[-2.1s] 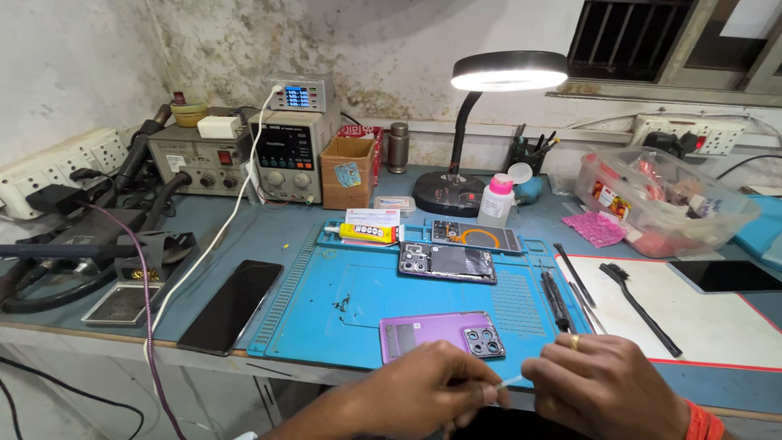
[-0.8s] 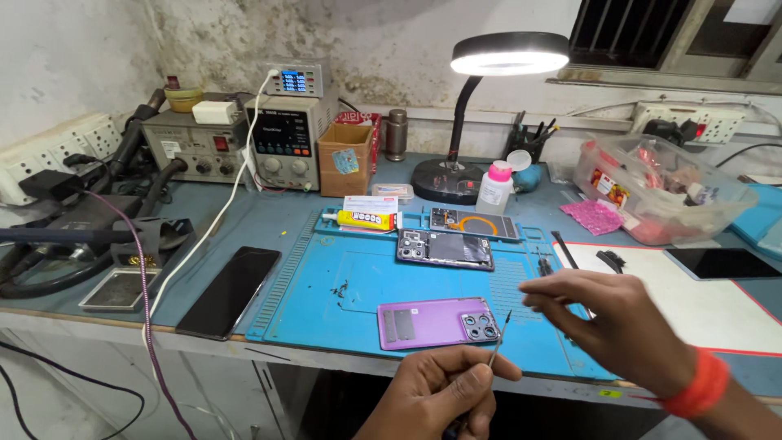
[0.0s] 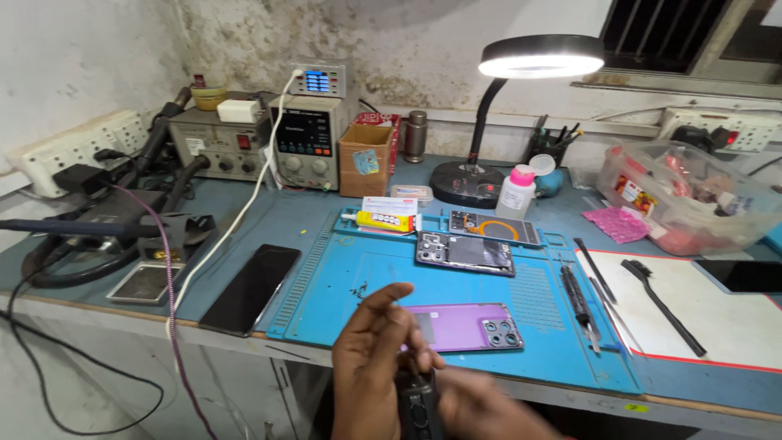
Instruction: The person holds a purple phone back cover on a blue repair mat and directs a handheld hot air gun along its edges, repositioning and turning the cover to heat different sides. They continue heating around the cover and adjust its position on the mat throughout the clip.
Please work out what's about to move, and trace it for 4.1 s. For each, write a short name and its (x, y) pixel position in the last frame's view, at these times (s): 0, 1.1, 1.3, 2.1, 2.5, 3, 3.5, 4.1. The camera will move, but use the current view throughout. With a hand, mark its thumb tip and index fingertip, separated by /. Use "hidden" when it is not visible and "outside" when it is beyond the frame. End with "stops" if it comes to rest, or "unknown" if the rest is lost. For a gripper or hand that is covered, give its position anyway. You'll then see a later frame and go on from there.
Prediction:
black cordless rotary tool with thin metal rod: (418, 401) (429, 191) (413, 196) (416, 195) (417, 197) (416, 198) (406, 199) (404, 202)
flat grey metal pry blade: hidden hidden hidden (586, 326) (586, 323) (588, 300) (573, 222) (475, 247)
left hand: (405, 313)/(416, 293) (448, 224)/(423, 187) (430, 222)/(406, 192) (435, 227)/(409, 192) (436, 229)/(410, 196) (437, 231)/(410, 195) (427, 226)/(402, 193) (428, 225)/(403, 197)
right hand: (436, 382)/(414, 370) (570, 297)/(582, 282) (571, 305)/(577, 280) (568, 312)/(561, 278) (567, 316)/(563, 278) (569, 271)/(581, 262) (591, 248)/(583, 238) (458, 276)/(461, 269)

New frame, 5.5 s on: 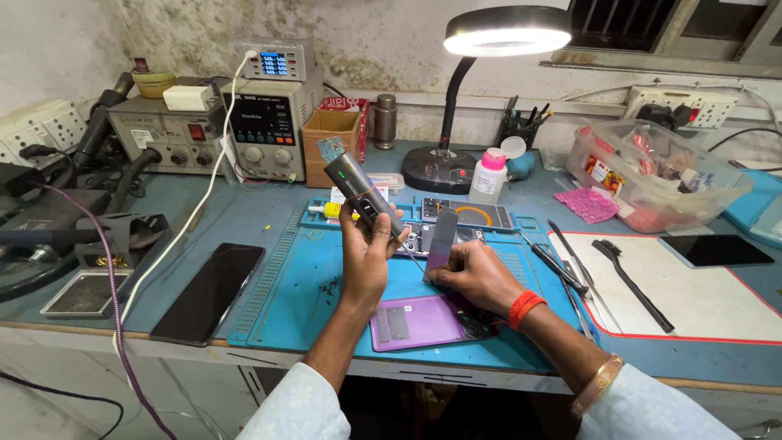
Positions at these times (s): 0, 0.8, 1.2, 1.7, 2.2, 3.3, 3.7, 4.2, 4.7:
black cordless rotary tool with thin metal rod: (365, 199) (362, 201) (359, 201) (349, 210) (336, 206) (327, 212) (333, 210) (337, 210) (222, 185)
flat grey metal pry blade: (440, 243) (444, 241) (443, 242) (457, 235) (537, 265) (542, 277) stops
left hand: (385, 213)/(363, 190) (404, 226)/(370, 194) (400, 226)/(367, 196) (386, 225)/(350, 196) (382, 213)/(318, 192) (363, 208)/(321, 197) (363, 206)/(332, 195) (360, 205)/(340, 195) (253, 172)/(221, 172)
right hand: (432, 276)/(437, 276) (430, 271)/(433, 270) (430, 276)/(439, 274) (448, 263)/(452, 249) (544, 269)/(549, 260) (432, 288)/(435, 289) (433, 295)/(437, 299) (435, 297)/(435, 314) (431, 340)/(437, 339)

